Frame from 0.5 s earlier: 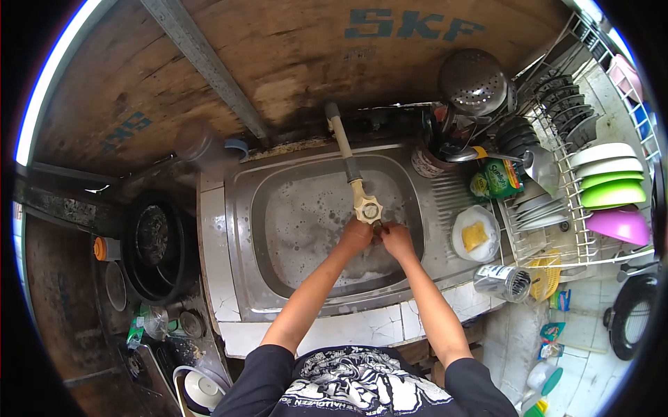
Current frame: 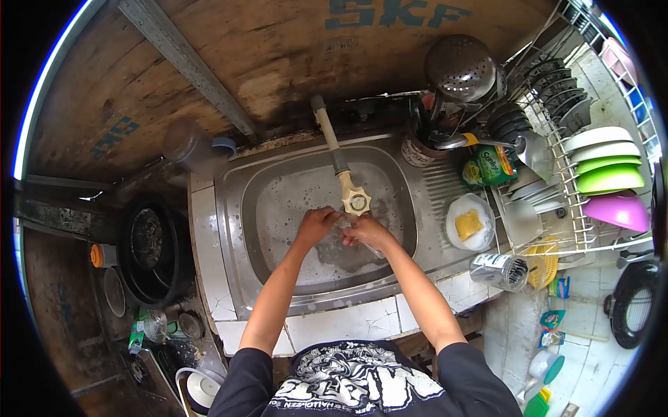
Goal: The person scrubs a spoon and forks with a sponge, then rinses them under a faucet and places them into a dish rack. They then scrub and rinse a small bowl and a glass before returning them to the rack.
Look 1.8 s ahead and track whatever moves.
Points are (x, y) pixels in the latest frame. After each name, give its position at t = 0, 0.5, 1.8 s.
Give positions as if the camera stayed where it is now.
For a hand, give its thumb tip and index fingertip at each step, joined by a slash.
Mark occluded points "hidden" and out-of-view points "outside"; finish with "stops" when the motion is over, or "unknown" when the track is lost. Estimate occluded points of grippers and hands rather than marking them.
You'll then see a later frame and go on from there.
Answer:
metal spoon: (353, 230) (335, 215) (276, 226)
left hand: (337, 213)/(335, 215) (328, 209)/(325, 210) (249, 232)/(248, 230)
right hand: (343, 228)/(342, 233) (339, 221)/(341, 230) (358, 242)/(364, 242)

